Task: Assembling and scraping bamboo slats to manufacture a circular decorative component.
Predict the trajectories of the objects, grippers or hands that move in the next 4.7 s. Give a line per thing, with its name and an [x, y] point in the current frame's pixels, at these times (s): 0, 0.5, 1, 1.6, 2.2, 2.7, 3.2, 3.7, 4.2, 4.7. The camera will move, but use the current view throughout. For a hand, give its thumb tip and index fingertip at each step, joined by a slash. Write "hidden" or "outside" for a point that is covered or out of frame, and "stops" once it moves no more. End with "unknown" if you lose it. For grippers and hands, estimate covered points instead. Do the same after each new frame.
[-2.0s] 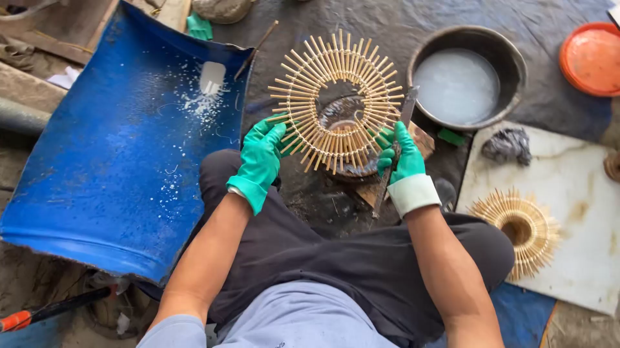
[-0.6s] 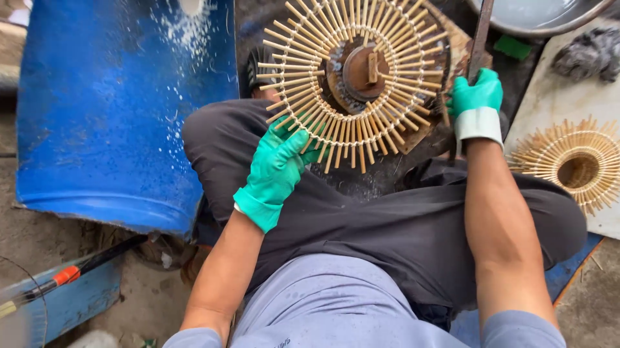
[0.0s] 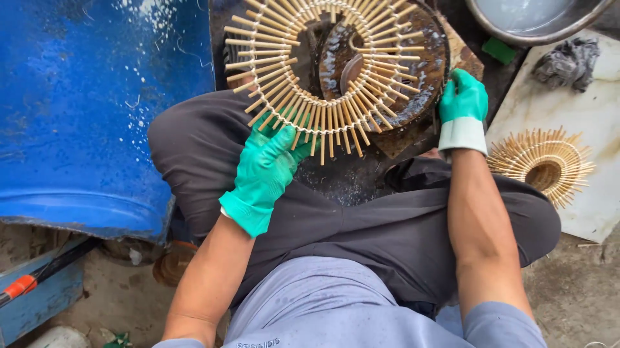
spoked bamboo ring: [325, 60] [402, 64] [396, 84] [377, 77] [374, 81] stops
left hand: [290, 131]/[293, 108] [365, 133]/[368, 113] [388, 135]/[398, 97] [393, 119]/[393, 94] [393, 112]/[391, 105] [393, 115]/[389, 103] [393, 119]/[392, 101] stops
right hand: [448, 85]/[445, 72] [457, 112]/[439, 104] [449, 107]/[440, 105] [432, 115]/[414, 121] [439, 122]/[420, 125] [434, 118]/[418, 115] [449, 111]/[434, 113] [436, 112]/[428, 114] [445, 109]/[432, 113] [454, 103]/[434, 112]

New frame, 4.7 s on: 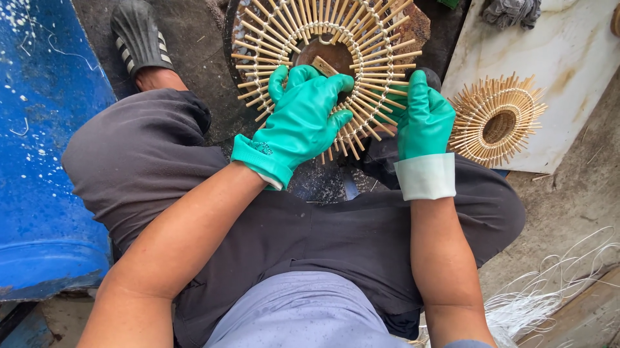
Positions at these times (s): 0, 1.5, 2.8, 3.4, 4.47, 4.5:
left hand: [348, 118]/[352, 86] [344, 120]/[350, 90] [350, 115]/[351, 85] [350, 114]/[352, 83] [242, 61]/[241, 32] [243, 60]/[241, 33]
right hand: [422, 81]/[399, 91] [404, 74]/[394, 86] [392, 108]/[383, 102] [397, 99]/[391, 93] [426, 77]/[414, 70] [430, 75]/[415, 69]

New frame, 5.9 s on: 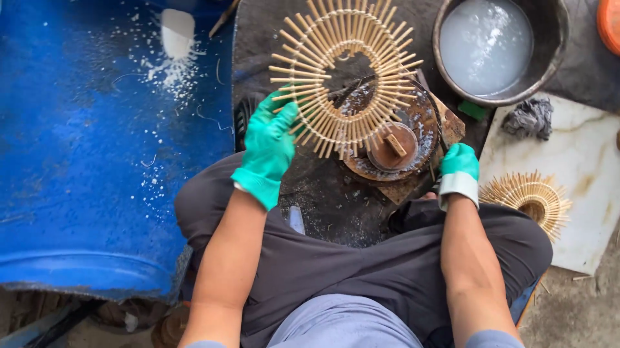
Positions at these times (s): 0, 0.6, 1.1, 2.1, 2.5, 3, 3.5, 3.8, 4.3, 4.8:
spoked bamboo ring: [347, 77] [348, 77] [367, 82] [380, 76] [395, 79] [358, 64] [360, 71] [378, 86] [351, 72] [357, 81]
long dark metal blade: [436, 130] [580, 145] [416, 230] [413, 232] [405, 217] [411, 234] [396, 224] [404, 220] [400, 234] [400, 226]
left hand: [291, 104]/[290, 88] [290, 106]/[290, 89] [317, 113]/[315, 87] [327, 101]/[328, 77] [343, 128]/[341, 87] [309, 100]/[302, 71] [309, 103]/[305, 74] [329, 126]/[325, 89] [301, 104]/[295, 80] [303, 111]/[299, 86]
right hand: [450, 142]/[452, 144] [548, 170]/[545, 149] [416, 225]/[411, 184] [415, 209]/[403, 176] [412, 207]/[395, 174] [410, 212]/[393, 178] [396, 212]/[380, 179] [411, 206]/[390, 174] [399, 217]/[383, 183] [404, 209]/[391, 175]

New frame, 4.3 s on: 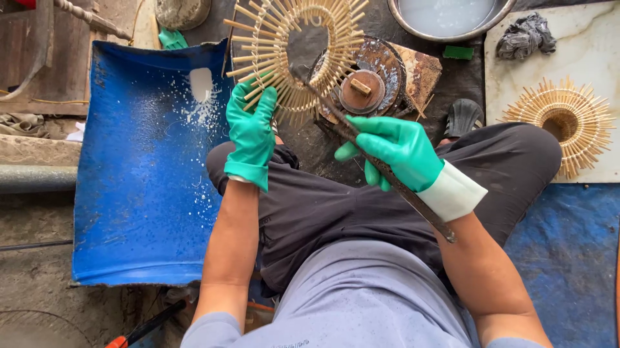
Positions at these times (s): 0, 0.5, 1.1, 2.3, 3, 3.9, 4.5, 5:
spoked bamboo ring: [300, 48] [306, 52] [300, 47] [297, 52] [295, 54] [290, 52] [295, 51] [284, 53]
long dark metal blade: [376, 159] [376, 152] [371, 150] [368, 160] [362, 162] [361, 159] [360, 152] [361, 162]
left hand: [271, 87]/[262, 71] [272, 90]/[265, 74] [283, 100]/[266, 68] [267, 97]/[259, 80] [263, 100]/[254, 87] [265, 100]/[254, 85] [271, 106]/[256, 83] [260, 102]/[251, 89]
right hand: [364, 140]/[348, 120] [368, 133]/[354, 112] [364, 132]/[347, 116] [355, 139]/[339, 123] [350, 146]/[336, 127] [355, 144]/[339, 126] [353, 133]/[335, 117] [350, 147]/[335, 130]

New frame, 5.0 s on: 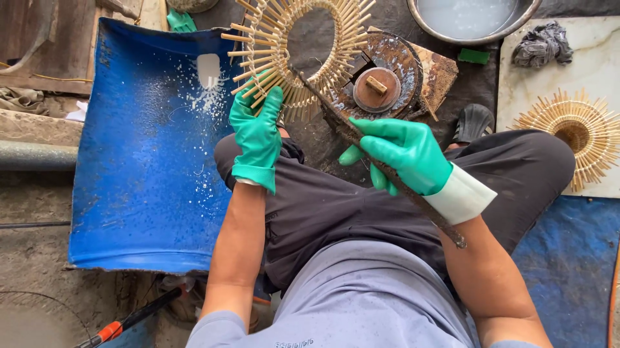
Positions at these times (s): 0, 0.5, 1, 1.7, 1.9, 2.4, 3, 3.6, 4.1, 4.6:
spoked bamboo ring: [304, 41] [314, 41] [308, 46] [297, 69] [295, 80] [312, 78] [371, 90] [375, 62] [383, 55] [387, 60]
long dark metal blade: [378, 159] [375, 156] [374, 156] [479, 56] [442, 70] [394, 8] stops
left hand: [275, 89]/[267, 75] [279, 94]/[268, 75] [281, 96]/[272, 82] [272, 108]/[266, 95] [269, 118]/[259, 105] [279, 115]/[275, 104] [334, 150]/[350, 128] [388, 118]/[380, 98] [373, 95]/[392, 69] [379, 99]/[383, 83]
right hand: [369, 142]/[352, 124] [367, 137]/[352, 121] [367, 140]/[350, 123] [471, 58]/[474, 42] [443, 88]/[452, 74] [454, 73]/[461, 61] [438, 93]/[423, 92] [428, 98]/[419, 86] [421, 95]/[417, 88] [424, 92]/[419, 86]

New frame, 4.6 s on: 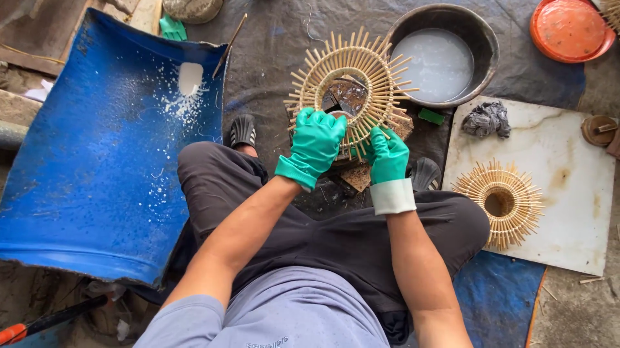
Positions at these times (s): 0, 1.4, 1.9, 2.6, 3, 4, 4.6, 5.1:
spoked bamboo ring: [347, 97] [334, 120] [334, 121] [329, 121] [324, 125] [320, 130] [314, 131] [314, 134]
long dark metal blade: [354, 60] [354, 60] [354, 60] [354, 60] [354, 60] [354, 60] [356, 79] [342, 82]
rusty round turntable with hub: [341, 114] [341, 114] [341, 114] [341, 114] [323, 126] [322, 132] [317, 134] [318, 135]
left hand: [336, 130]/[341, 116] [292, 133]/[289, 127] [340, 144]/[345, 117] [308, 129]/[304, 111] [314, 154]/[297, 125] [322, 153]/[313, 119] [320, 157]/[308, 124] [324, 156]/[312, 126]
right hand: [375, 130]/[372, 123] [366, 118]/[376, 126] [366, 125]/[385, 124] [386, 104]/[396, 114] [319, 109]/[339, 105] [377, 142]/[391, 144] [381, 142]/[396, 145] [385, 141]/[387, 143]

